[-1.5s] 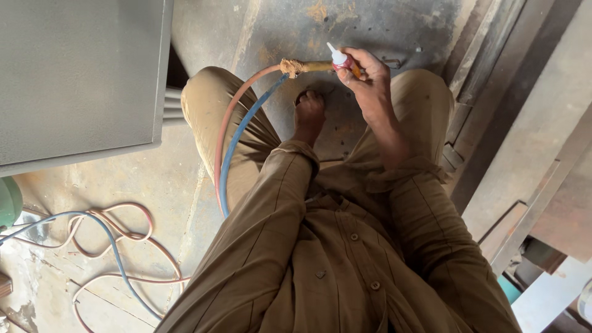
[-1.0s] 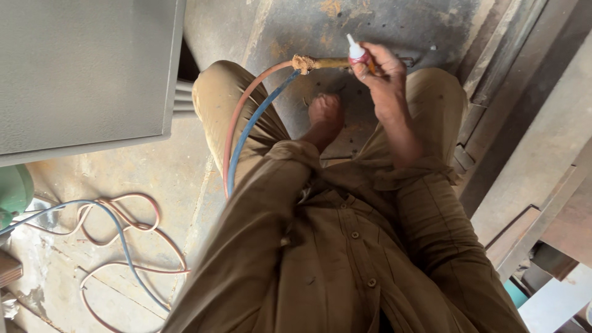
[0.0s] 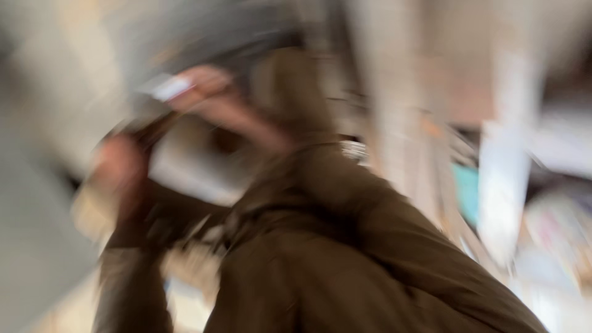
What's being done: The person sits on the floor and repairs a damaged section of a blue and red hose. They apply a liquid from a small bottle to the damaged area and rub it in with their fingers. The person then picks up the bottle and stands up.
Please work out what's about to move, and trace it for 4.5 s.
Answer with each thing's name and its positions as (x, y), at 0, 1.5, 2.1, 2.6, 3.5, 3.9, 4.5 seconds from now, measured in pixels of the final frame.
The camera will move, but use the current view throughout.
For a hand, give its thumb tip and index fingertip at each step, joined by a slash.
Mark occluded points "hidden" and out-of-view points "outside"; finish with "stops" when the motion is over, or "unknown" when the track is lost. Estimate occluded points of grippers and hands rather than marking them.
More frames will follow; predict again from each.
small glue bottle with white nozzle: (179, 88) (162, 94) (141, 102) (136, 99) (159, 96) (177, 96) (177, 106)
left hand: (150, 138)/(139, 143) (176, 148)/(121, 139) (155, 151)/(111, 151) (198, 156)/(125, 152) (184, 152)/(121, 136) (178, 148)/(135, 140) (223, 147)/(212, 146)
right hand: (190, 89)/(168, 88) (159, 105)/(154, 84) (140, 116)/(131, 92) (131, 117)/(120, 93) (152, 109)/(147, 87) (176, 107)/(168, 89) (176, 117)/(169, 101)

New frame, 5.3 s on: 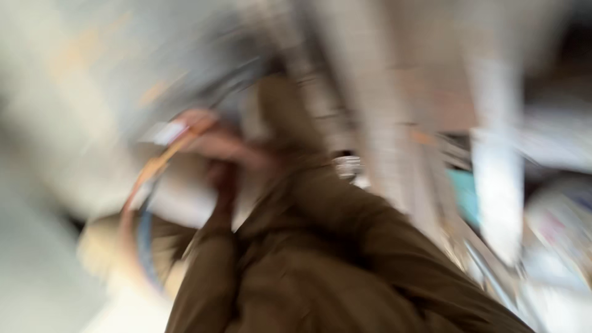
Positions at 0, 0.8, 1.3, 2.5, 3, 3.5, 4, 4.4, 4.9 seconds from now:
small glue bottle with white nozzle: (176, 130) (197, 123) (191, 129) (231, 157) (222, 163) (217, 172) (215, 170) (216, 167) (214, 164)
brass gas torch with red and blue hoses: (162, 159) (175, 147) (140, 191) (192, 212) (194, 213) (201, 206) stops
left hand: (258, 125)/(252, 130) (153, 143)/(153, 148) (134, 167)/(135, 167) (186, 169)/(184, 166) (187, 168)/(184, 162) (191, 165)/(186, 154) stops
right hand: (174, 146)/(171, 134) (197, 130)/(189, 118) (195, 138)/(183, 121) (245, 158)/(223, 152) (232, 160)/(214, 159) (217, 180)/(210, 167) (221, 172)/(206, 167) (220, 174)/(211, 162) (224, 167)/(209, 160)

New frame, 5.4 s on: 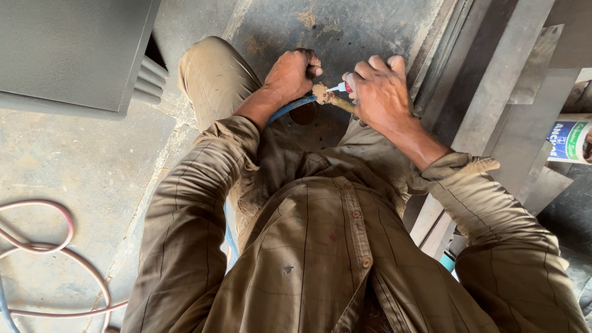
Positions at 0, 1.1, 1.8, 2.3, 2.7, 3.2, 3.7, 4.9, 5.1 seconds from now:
right hand: (337, 101)/(351, 80) (356, 87)/(358, 73) (351, 88)/(356, 71) (344, 99)/(358, 78) (344, 98)/(354, 78) (354, 93)/(349, 86) (356, 94)/(351, 92) (363, 86)/(359, 83) (356, 80)/(357, 79)

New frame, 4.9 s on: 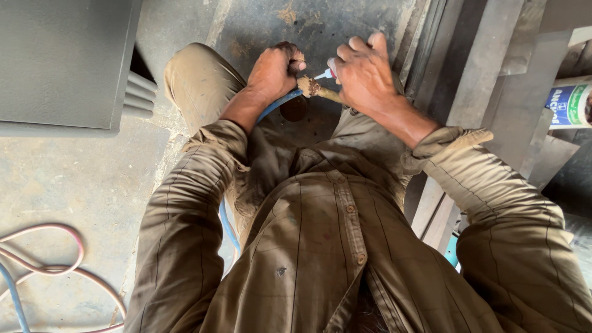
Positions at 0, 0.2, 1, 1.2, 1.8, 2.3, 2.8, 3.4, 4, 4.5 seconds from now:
small glue bottle with white nozzle: (331, 72) (329, 73) (322, 79) (320, 77) (322, 79) (326, 73) (325, 75) (332, 80) (361, 58) (371, 51)
left hand: (294, 71)/(299, 60) (298, 67)/(300, 59) (300, 66)/(302, 59) (299, 66)/(302, 59) (298, 64)/(302, 55) (301, 65)/(303, 56) (300, 64)/(302, 56) (300, 70)/(305, 64) (304, 87)/(309, 77) (299, 79)/(309, 73)
right hand: (345, 77)/(341, 74) (337, 71)/(339, 70) (330, 76)/(329, 71) (328, 74)/(327, 70) (330, 78)/(328, 75) (328, 80)/(331, 72) (333, 73)/(335, 73) (330, 93)/(344, 77) (366, 64)/(372, 44) (377, 55)/(384, 35)

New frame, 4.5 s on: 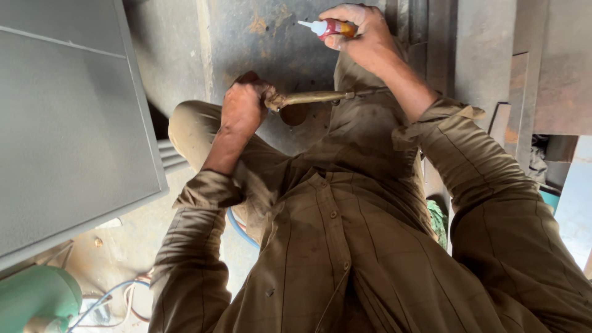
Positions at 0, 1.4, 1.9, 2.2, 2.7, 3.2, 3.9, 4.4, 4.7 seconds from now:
small glue bottle with white nozzle: (332, 28) outside outside stops
brass gas torch with red and blue hoses: (293, 98) (288, 86) (296, 92) (301, 98) (325, 102) (294, 94) (296, 98) (298, 97) (293, 98)
left hand: (266, 99)/(272, 89) (266, 106)/(249, 70) (261, 110)/(259, 107) (272, 112)/(269, 111) (302, 102)/(301, 100) (276, 111)/(275, 107) (271, 112)/(270, 107) stops
right hand: (325, 41)/(321, 18) outside (306, 130)/(301, 129) (279, 131)/(277, 131) (285, 144)/(284, 146) (297, 101)/(290, 104) (301, 98)/(289, 90) (291, 132)/(290, 97) (284, 132)/(286, 93)

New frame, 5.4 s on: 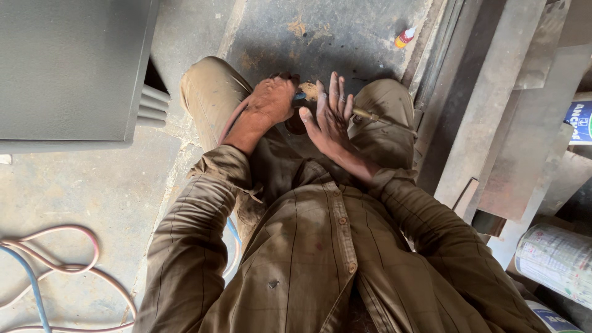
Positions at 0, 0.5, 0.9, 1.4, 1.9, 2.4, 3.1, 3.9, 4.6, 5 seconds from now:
left hand: (286, 103)/(288, 89) (290, 104)/(291, 84) (288, 107)/(288, 87) (288, 106)/(290, 86) (287, 107)/(286, 91) (286, 101)/(284, 89) (289, 103)/(290, 96) (292, 103)/(292, 88) (291, 103)/(303, 70) (292, 95)/(305, 54)
right hand: (302, 110)/(321, 83) (299, 109)/(312, 83) (314, 108)/(325, 85) (305, 112)/(316, 83) (300, 119)/(308, 85) (310, 129)/(325, 92) (303, 124)/(317, 100) (295, 117)/(315, 86) (311, 111)/(331, 81) (315, 117)/(328, 78)

